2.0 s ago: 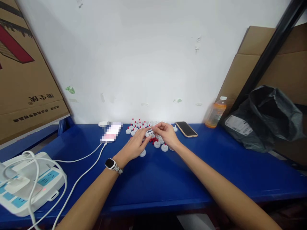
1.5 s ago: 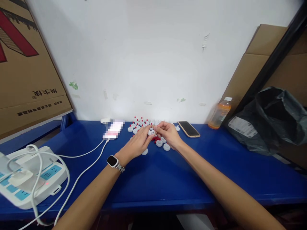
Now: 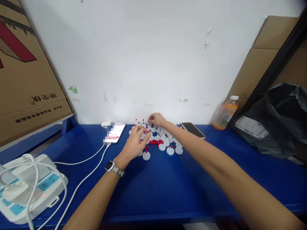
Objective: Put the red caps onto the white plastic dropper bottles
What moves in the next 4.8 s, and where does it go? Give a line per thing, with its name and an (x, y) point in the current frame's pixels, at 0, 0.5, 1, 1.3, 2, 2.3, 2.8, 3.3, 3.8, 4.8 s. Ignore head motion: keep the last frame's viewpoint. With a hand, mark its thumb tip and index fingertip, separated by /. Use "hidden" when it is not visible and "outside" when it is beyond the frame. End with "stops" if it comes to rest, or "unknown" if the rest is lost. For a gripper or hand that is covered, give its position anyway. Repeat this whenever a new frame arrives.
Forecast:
white plastic dropper top: hidden (155, 122) (142, 135) (144, 135) (152, 137) (154, 140) (154, 141) (154, 128) (155, 132) hidden
left hand: (150, 134)/(150, 134) (149, 134)/(149, 128) (144, 133)/(144, 129) (148, 135)/(148, 132) (155, 141)/(157, 136) (158, 143)/(158, 138) (159, 144)/(159, 140) (153, 137)/(148, 120) (150, 137)/(149, 131) (152, 139)/(152, 132)
right hand: (150, 120)/(150, 120) (156, 120)/(155, 121) (147, 146)/(148, 144) (150, 146)/(149, 147) (156, 132)/(161, 134) (159, 135)/(163, 138) (159, 137)/(161, 139) (156, 126)/(159, 128) (155, 130)/(154, 131) (153, 131)/(152, 132)

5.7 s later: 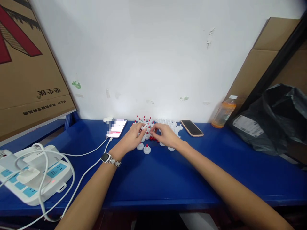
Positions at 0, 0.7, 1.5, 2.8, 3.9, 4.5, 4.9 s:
white plastic dropper top: (144, 128) (155, 132) (155, 129) hidden hidden hidden hidden
white plastic dropper top: hidden hidden hidden hidden (151, 132) (153, 133) (159, 136)
small red cap: (151, 130) (159, 129) (159, 127) hidden hidden hidden hidden
left hand: (146, 129)/(147, 127) (157, 134)/(158, 134) (157, 131)/(156, 120) (154, 132)/(155, 131) (155, 135)/(154, 131) (157, 136)/(156, 133) (162, 140)/(163, 133)
right hand: (151, 133)/(152, 134) (160, 126)/(162, 129) (159, 124)/(163, 127) (166, 138)/(166, 138) (159, 136)/(157, 135) (162, 131)/(162, 133) (163, 129)/(165, 132)

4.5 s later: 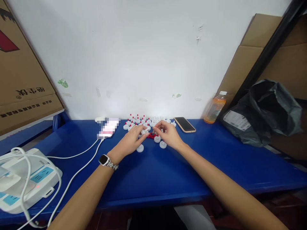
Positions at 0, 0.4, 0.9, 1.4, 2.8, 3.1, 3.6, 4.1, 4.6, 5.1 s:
white plastic dropper top: (145, 131) (150, 134) (148, 132) (147, 128) (148, 120) (148, 121) hidden hidden hidden hidden
white plastic dropper top: hidden hidden hidden hidden hidden hidden hidden (154, 126) (151, 123) (152, 132)
left hand: (149, 134)/(148, 131) (153, 137)/(154, 131) (153, 134)/(154, 128) (151, 130)/(151, 125) (145, 131)/(146, 129) (146, 131)/(147, 130) (146, 131)/(147, 132) (147, 131)/(147, 129) (149, 132)/(149, 124) (155, 134)/(155, 129)
right hand: (153, 129)/(154, 130) (154, 127)/(156, 130) (151, 125)/(157, 130) (153, 121)/(156, 129) (149, 115)/(148, 116) (148, 116)/(148, 117) (149, 115)/(149, 115) (155, 121)/(154, 122) (152, 121)/(153, 122) (162, 128)/(163, 129)

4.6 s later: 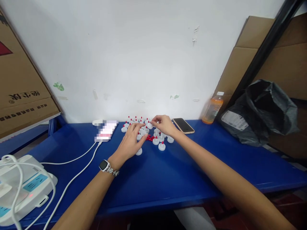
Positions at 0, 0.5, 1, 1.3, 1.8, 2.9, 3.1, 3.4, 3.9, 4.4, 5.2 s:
white plastic dropper top: (149, 125) (150, 134) (151, 135) (147, 134) (147, 134) (150, 125) (151, 126) hidden hidden hidden hidden
small red cap: hidden hidden hidden (155, 128) (152, 129) (153, 121) hidden hidden hidden hidden hidden
small red cap: hidden hidden hidden hidden hidden hidden hidden hidden hidden (152, 137) (151, 131)
left hand: (147, 135)/(147, 126) (153, 137)/(154, 132) (153, 138)/(154, 132) (150, 137)/(150, 132) (149, 137)/(149, 132) (145, 132)/(145, 121) (144, 133)/(146, 127) (145, 133)/(146, 130) (147, 135)/(148, 127) (146, 137)/(146, 133) (148, 135)/(151, 134)
right hand: (151, 123)/(151, 125) (161, 130)/(161, 131) (161, 131)/(162, 131) (157, 129)/(159, 130) (153, 128)/(159, 126) (153, 121)/(155, 122) (152, 124)/(151, 124) (150, 124)/(151, 123) (149, 127)/(149, 128) (154, 139)/(154, 137) (151, 131)/(153, 132)

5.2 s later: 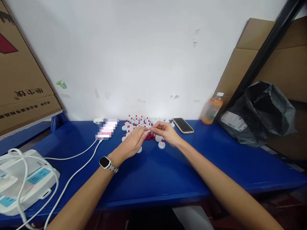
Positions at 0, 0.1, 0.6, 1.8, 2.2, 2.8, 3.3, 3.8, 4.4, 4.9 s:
white plastic dropper top: hidden hidden hidden (156, 134) (145, 135) (145, 134) (145, 133) (146, 132) (147, 135) (156, 126)
small red cap: hidden hidden hidden hidden hidden (154, 136) (154, 130) (151, 126) (150, 131) hidden
left hand: (147, 134)/(150, 133) (147, 133)/(150, 133) (149, 135)/(149, 133) (146, 134)/(147, 128) (150, 137)/(150, 132) (149, 136)/(148, 134) (148, 136)/(148, 133) (148, 135)/(149, 133) (151, 138)/(152, 129) (150, 134)/(147, 119)
right hand: (151, 130)/(153, 130) (151, 129)/(153, 130) (150, 131)/(153, 132) (155, 132)/(156, 132) (149, 131)/(149, 133) (154, 137)/(156, 137) (153, 130)/(154, 130) (152, 127)/(153, 128) (150, 129)/(153, 133) (155, 124)/(159, 126)

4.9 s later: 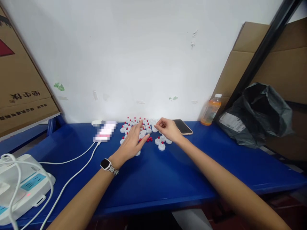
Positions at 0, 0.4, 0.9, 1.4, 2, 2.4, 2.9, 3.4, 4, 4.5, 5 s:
white plastic dropper top: hidden hidden (153, 123) (143, 136) (144, 135) (147, 137) (149, 137) (149, 138) (152, 121) (153, 128) hidden
left hand: (149, 137)/(146, 122) (148, 137)/(149, 130) (148, 136)/(148, 130) (147, 138)/(147, 135) (147, 139)/(147, 136) (150, 140)/(151, 137) (151, 142)/(152, 139) (151, 140)/(150, 140) (150, 136)/(148, 123) (149, 138)/(150, 135) (149, 137)/(149, 130)
right hand: (154, 127)/(157, 128) (156, 125)/(156, 126) (154, 121)/(154, 122) (151, 138)/(153, 138) (151, 136)/(153, 134) (150, 132)/(154, 133) (152, 134)/(157, 134) (151, 133)/(157, 133) (155, 120)/(158, 122) (153, 124)/(153, 124) (159, 123)/(158, 124)

